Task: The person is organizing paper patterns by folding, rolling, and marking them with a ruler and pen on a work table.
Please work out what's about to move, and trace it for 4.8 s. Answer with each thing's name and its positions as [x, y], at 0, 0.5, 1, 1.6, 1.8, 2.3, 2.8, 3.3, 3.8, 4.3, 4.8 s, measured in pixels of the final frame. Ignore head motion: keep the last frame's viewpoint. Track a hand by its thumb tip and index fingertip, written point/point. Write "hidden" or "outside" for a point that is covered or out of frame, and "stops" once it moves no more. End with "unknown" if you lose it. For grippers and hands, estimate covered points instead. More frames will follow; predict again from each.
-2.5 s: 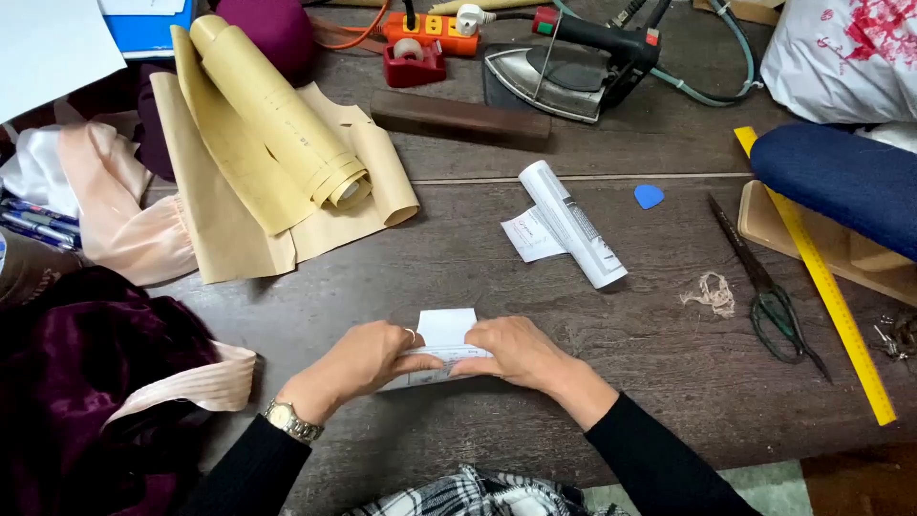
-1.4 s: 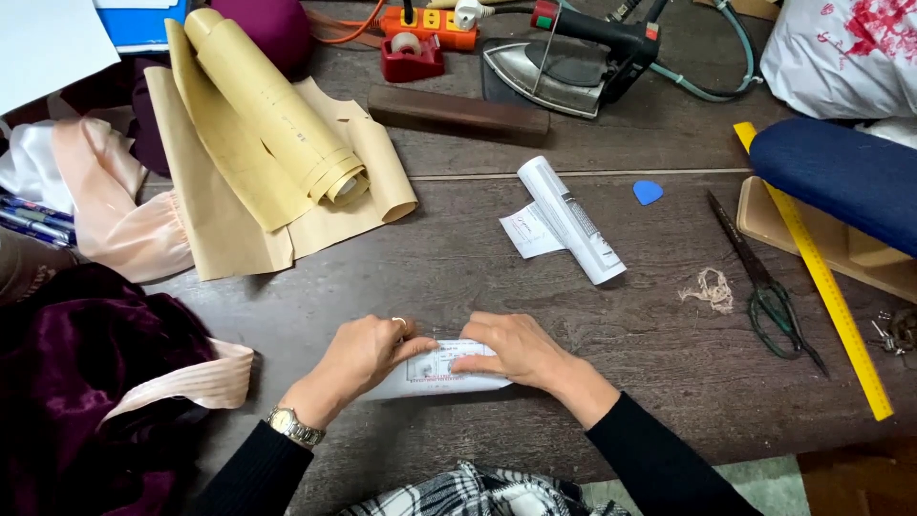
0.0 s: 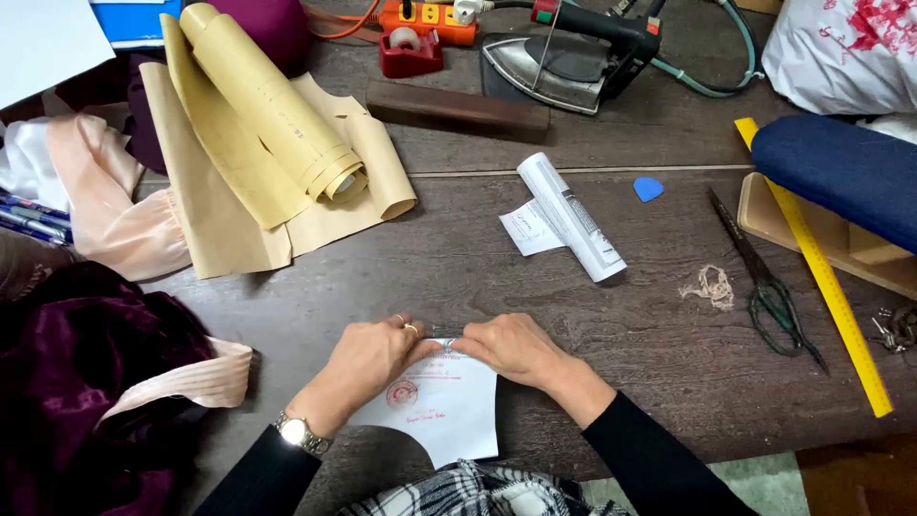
white paper pattern with red stamp: [437, 394] [451, 386] [446, 373] [458, 375] [453, 369] [456, 361] [458, 356] [457, 358] [449, 357] stops
left hand: [436, 345]/[416, 345] [445, 361]/[419, 345] [434, 340]/[415, 337] [444, 365]/[419, 340] [443, 356]/[414, 345] [442, 360]/[427, 334] [443, 369]/[426, 341] [442, 364]/[420, 351] [445, 373]/[413, 359] [444, 371]/[416, 364] [444, 362]/[420, 373]
right hand: [455, 339]/[483, 351] [458, 339]/[490, 347] [454, 344]/[468, 335] [459, 336]/[493, 348] [454, 345]/[471, 335] [457, 340]/[484, 346] [456, 345]/[484, 345] [449, 346]/[470, 344] [453, 354]/[484, 350] [454, 362]/[473, 358] [462, 357]/[459, 355]

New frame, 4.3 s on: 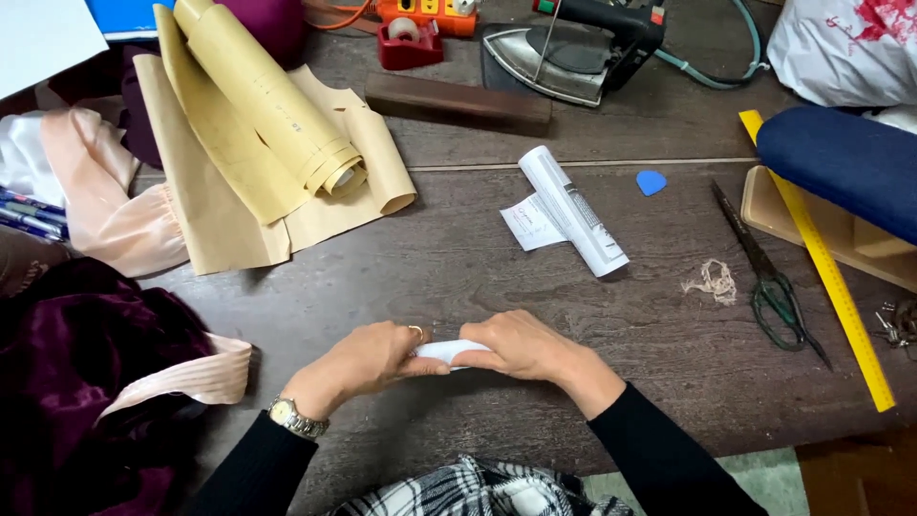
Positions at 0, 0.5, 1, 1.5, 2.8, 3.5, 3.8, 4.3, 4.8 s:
left hand: [446, 367]/[418, 360] [446, 359]/[421, 370] [456, 366]/[434, 366] [452, 364]/[437, 357] [450, 366]/[430, 358] [445, 367]/[429, 349] [451, 366]/[428, 353] [452, 361]/[432, 351] [453, 362]/[436, 353]
right hand: [455, 358]/[475, 355] [464, 354]/[461, 351] [454, 353]/[443, 343] [462, 362]/[444, 336] [456, 363]/[443, 346] [455, 355]/[442, 337] [458, 352]/[442, 336] [461, 343]/[448, 339] [465, 344]/[452, 340]

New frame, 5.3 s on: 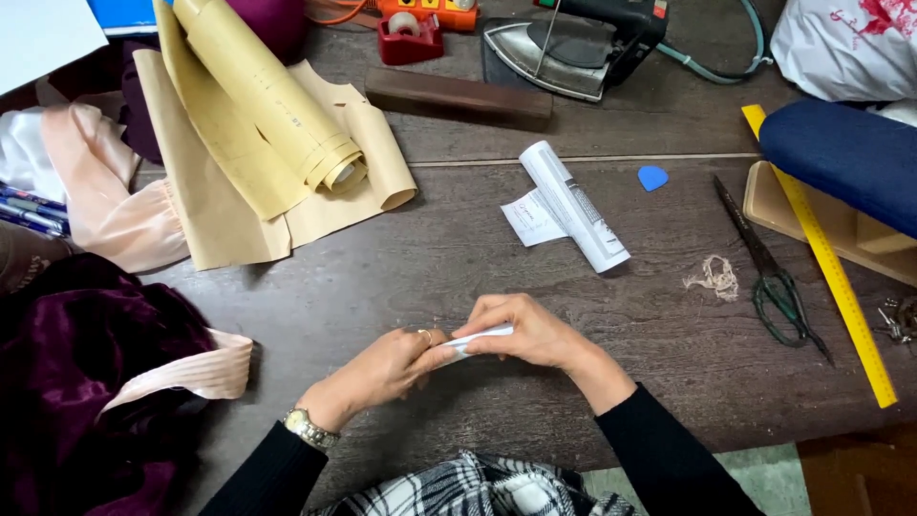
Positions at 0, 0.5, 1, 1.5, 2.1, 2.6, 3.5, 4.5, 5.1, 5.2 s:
white paper pattern with red stamp: [458, 345] [425, 354] [397, 336] [420, 341] [441, 325] [430, 342] [421, 338] [309, 262] [319, 267] [319, 267]
paper pattern with black print: [570, 209] [570, 209] [570, 209] [570, 209] [570, 209] [570, 209] [570, 209] [556, 195] [533, 245] [534, 260]
left hand: [453, 349]/[439, 369] [401, 306]/[417, 307] [388, 314]/[376, 300] [409, 336]/[403, 325] [420, 321]/[422, 313] [413, 320]/[407, 312] [392, 314]/[412, 307] [240, 254]/[194, 255] [416, 295]/[376, 255] [435, 302]/[394, 253]
right hand: [466, 351]/[452, 335] [500, 290]/[480, 282] [482, 301]/[467, 307] [424, 332]/[426, 317] [448, 322]/[442, 297] [445, 326]/[437, 298] [457, 319]/[455, 304] [559, 234]/[571, 199] [523, 290]/[537, 257] [510, 306]/[537, 283]

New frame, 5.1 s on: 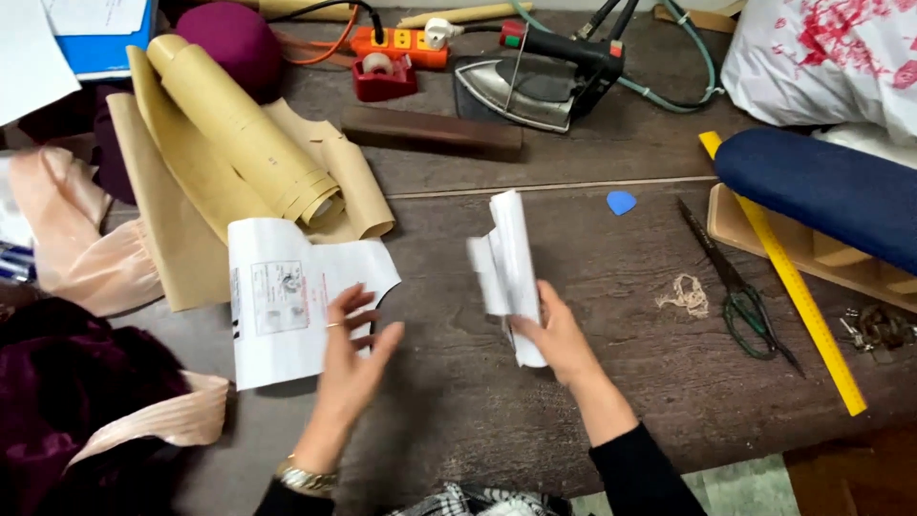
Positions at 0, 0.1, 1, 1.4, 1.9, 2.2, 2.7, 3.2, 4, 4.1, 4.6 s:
paper pattern with black print: [512, 275] [513, 289] [542, 329] [559, 319] [555, 360] [551, 366] [550, 242] [514, 295] stops
left hand: [399, 329]/[358, 291] [418, 335]/[375, 288] [511, 369]/[502, 345] [505, 361]/[486, 341] [499, 345]/[501, 267] [484, 298]/[493, 287] [488, 323]/[510, 303] [518, 360]/[539, 330] [494, 374]/[506, 357] [491, 373]/[500, 359] [496, 366]/[497, 362]
right hand: [504, 318]/[517, 284] [492, 335]/[519, 310] [561, 343]/[573, 300] [612, 311]/[607, 296] [591, 304]/[581, 295] [594, 314]/[585, 308] [619, 292]/[597, 279] [573, 346]/[556, 331] [562, 360]/[550, 351] [568, 358]/[557, 349] [605, 347]/[598, 344]

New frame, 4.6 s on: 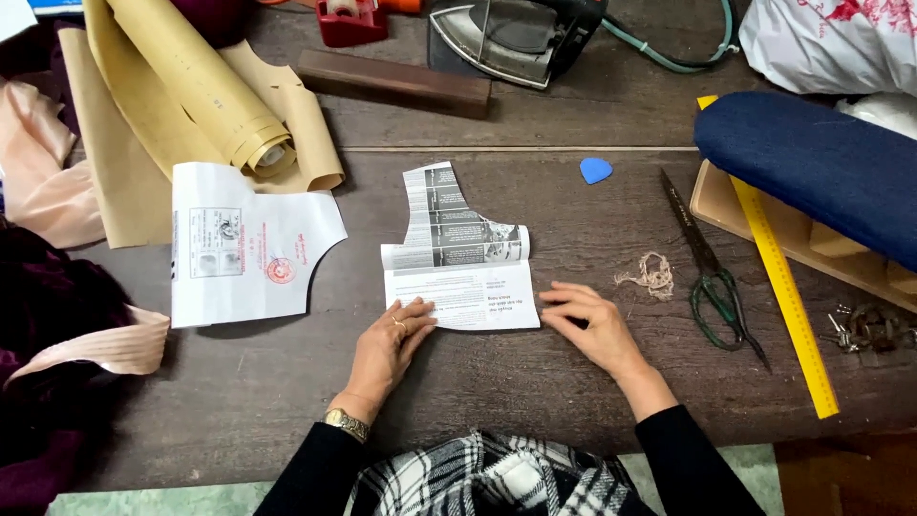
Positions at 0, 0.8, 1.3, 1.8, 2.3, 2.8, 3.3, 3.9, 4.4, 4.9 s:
left hand: [432, 329]/[436, 324] [423, 329]/[422, 329] [406, 326]/[398, 331] [485, 344]/[481, 315] [433, 343]/[427, 339] [476, 334]/[471, 324] [477, 329]/[469, 325] [474, 328]/[468, 326] [404, 353]/[397, 347] [437, 357]/[438, 331]
right hand: [547, 320]/[541, 315] [501, 324]/[502, 323] [513, 315]/[516, 318] [512, 315]/[516, 318] [513, 314]/[515, 317] [513, 314]/[515, 317] [520, 323]/[527, 320] [496, 327]/[503, 324] [498, 322]/[508, 322] [499, 320]/[509, 320]

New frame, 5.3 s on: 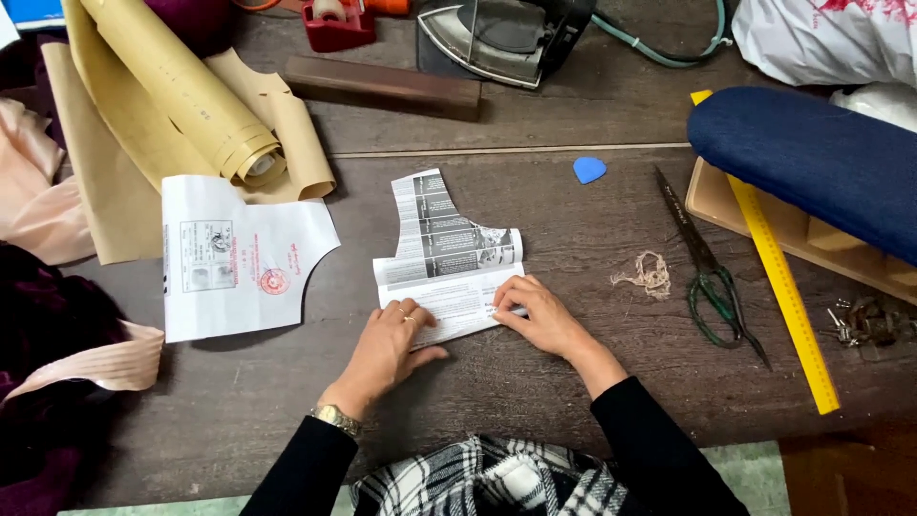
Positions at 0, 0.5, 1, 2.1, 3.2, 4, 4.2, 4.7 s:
left hand: [446, 357]/[431, 328] [449, 334]/[442, 325] [454, 322]/[442, 324] [445, 336]/[460, 312] [449, 319]/[448, 304] [448, 313]/[438, 307] [446, 331]/[442, 297] [452, 334]/[434, 308]
right hand: [496, 317]/[505, 319] [500, 310]/[510, 314] [499, 305]/[506, 310] [498, 297]/[504, 300] [494, 306]/[487, 295] [485, 313]/[473, 297] [483, 306]/[472, 293] [465, 324]/[480, 304]

